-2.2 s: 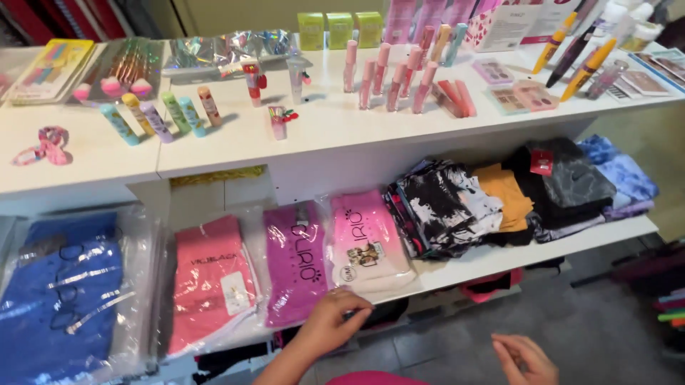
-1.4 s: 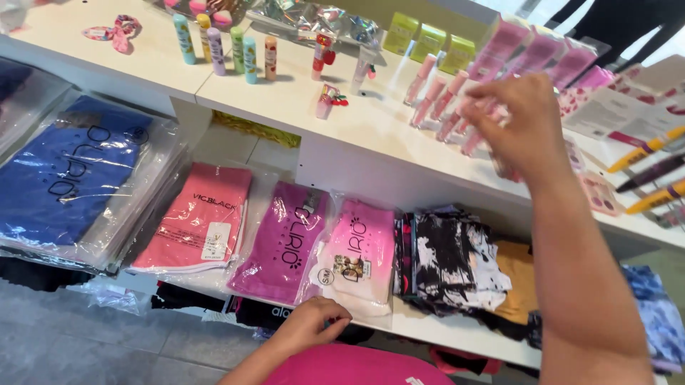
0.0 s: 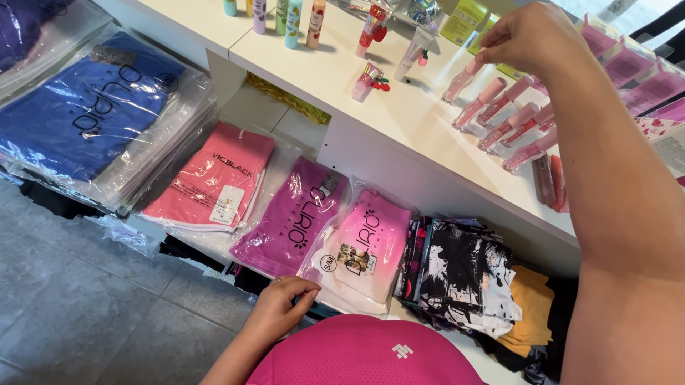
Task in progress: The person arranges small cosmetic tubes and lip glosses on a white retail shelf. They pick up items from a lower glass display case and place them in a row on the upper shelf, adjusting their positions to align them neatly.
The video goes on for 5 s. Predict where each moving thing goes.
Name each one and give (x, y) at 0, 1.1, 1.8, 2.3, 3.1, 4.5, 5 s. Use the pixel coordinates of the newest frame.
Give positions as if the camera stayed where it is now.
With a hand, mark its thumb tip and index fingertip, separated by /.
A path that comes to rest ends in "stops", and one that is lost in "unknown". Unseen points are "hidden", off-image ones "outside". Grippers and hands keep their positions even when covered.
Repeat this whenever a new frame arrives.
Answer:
light pink lip gloss bottle: (531, 151) (531, 151) (531, 151) (531, 151) (531, 151) (531, 151) (546, 149)
left hand: (316, 294)/(319, 290) (369, 221)/(375, 213) (436, 112)/(429, 116) stops
right hand: (477, 59)/(484, 51) (493, 88)/(503, 70) (493, 88)/(500, 79) (530, 66)/(537, 49) (516, 82)/(528, 81) (527, 114)/(540, 102) (564, 143)/(571, 138)

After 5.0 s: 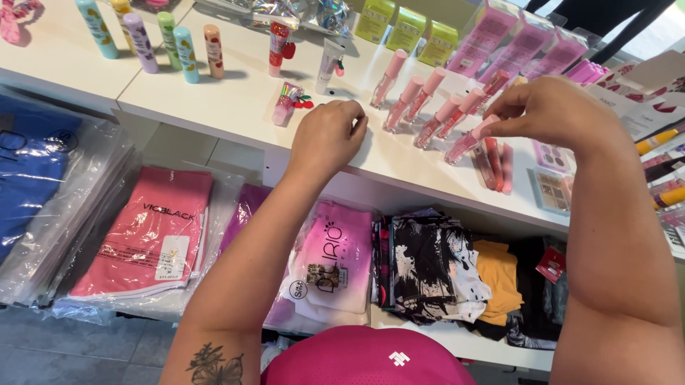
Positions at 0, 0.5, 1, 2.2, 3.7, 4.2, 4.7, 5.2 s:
left hand: (359, 121)/(354, 129) (358, 120)/(351, 130) (363, 133)/(349, 142) (362, 136)/(347, 146) stops
right hand: (485, 131)/(491, 123) (485, 134)/(492, 122) (397, 66)/(407, 49) (395, 95)/(405, 92) (425, 81)/(433, 65) (446, 108)/(451, 103) (440, 108)/(449, 97) (468, 103)/(478, 95)

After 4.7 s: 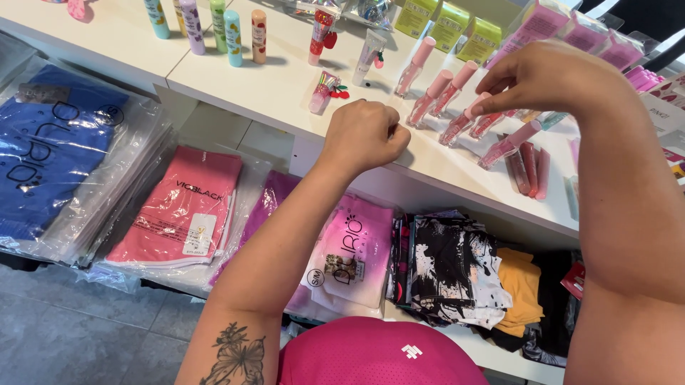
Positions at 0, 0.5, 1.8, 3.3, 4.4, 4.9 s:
coral lip gloss bottle: (485, 123) (495, 114) stops
brown squeeze tube: (517, 171) (517, 171) (517, 171) (517, 171) (517, 171) (525, 157)
left hand: (393, 131)/(376, 140) (392, 132)/(375, 140) (392, 131)/(376, 139) (399, 178)/(388, 187) (494, 262)/(504, 252) (587, 222)/(591, 179)
right hand: (478, 108)/(488, 97) (507, 105)/(518, 98) (523, 139)/(530, 125) (548, 315)/(547, 321) (551, 359)/(530, 371) (635, 363)/(618, 377)

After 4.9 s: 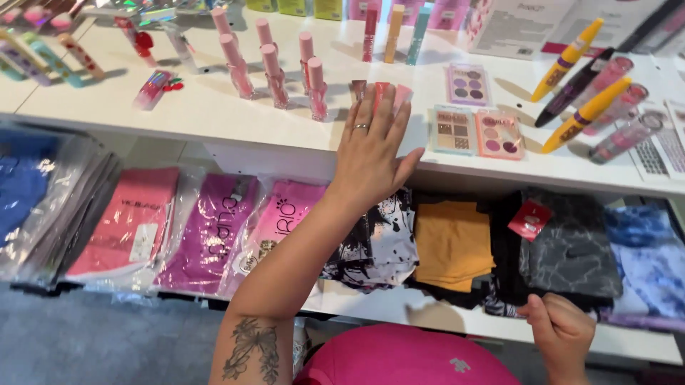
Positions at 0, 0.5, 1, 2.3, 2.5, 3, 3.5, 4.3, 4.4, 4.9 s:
brown squeeze tube: (358, 98) (369, 97) (367, 94) (360, 114) (359, 109) (356, 97) (357, 100) (359, 106) (359, 106) (360, 100)
red squeeze tube: (382, 98) (385, 97) (383, 96) (373, 120) (374, 112) (377, 92) (376, 99) (375, 110) stops
pink squeeze tube: (401, 102) (400, 99) (397, 99) (389, 121) hidden hidden hidden (393, 113) stops
left hand: (420, 150)/(407, 103) (425, 143)/(401, 98) (425, 147)/(411, 100) (296, 281)/(298, 277) (310, 272)/(311, 268) (320, 274)/(322, 272) (311, 275)/(313, 274) (347, 195)/(352, 177) (360, 158)/(364, 131) (373, 137)/(371, 120)
right hand: (530, 295)/(520, 314) (517, 274)/(509, 290) (535, 263)/(521, 270) (364, 117)/(350, 105) (360, 130)/(348, 106) (361, 133)/(354, 105) (368, 135)/(355, 105) (387, 145)/(387, 108) (382, 145)/(385, 107) (384, 140)/(385, 110)

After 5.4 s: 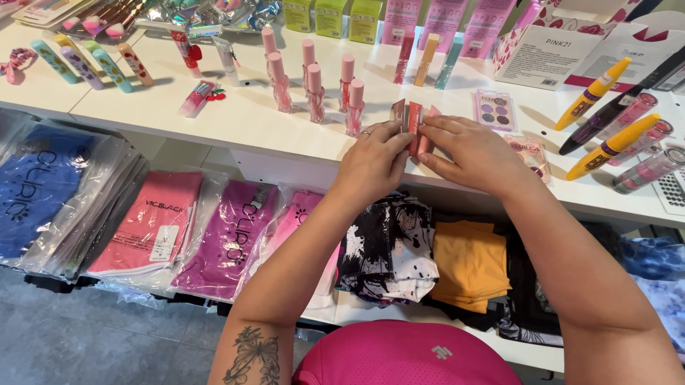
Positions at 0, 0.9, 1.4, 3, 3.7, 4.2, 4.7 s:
right hand: (421, 159)/(420, 132) (424, 136)/(411, 122) (415, 143)/(408, 128) (445, 129)/(437, 105) (511, 221)/(505, 193) unknown

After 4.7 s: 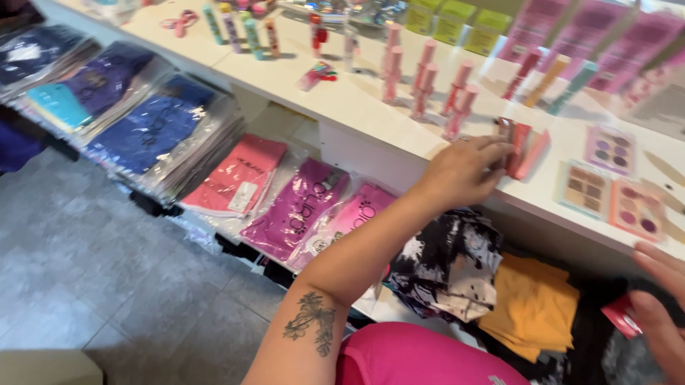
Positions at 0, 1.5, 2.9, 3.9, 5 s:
red, orange and teal slim cosmetic tubes: (546, 81) (546, 81) (534, 90) (571, 63) hidden
left hand: (501, 171)/(514, 152) (373, 308)/(382, 300) (321, 283)/(330, 274) (321, 284)/(331, 275) outside/(305, 384)
right hand: (641, 296)/(639, 255) (559, 44)/(579, 39) (517, 57)/(546, 56) (579, 6)/(608, 37) (252, 354)/(276, 351)

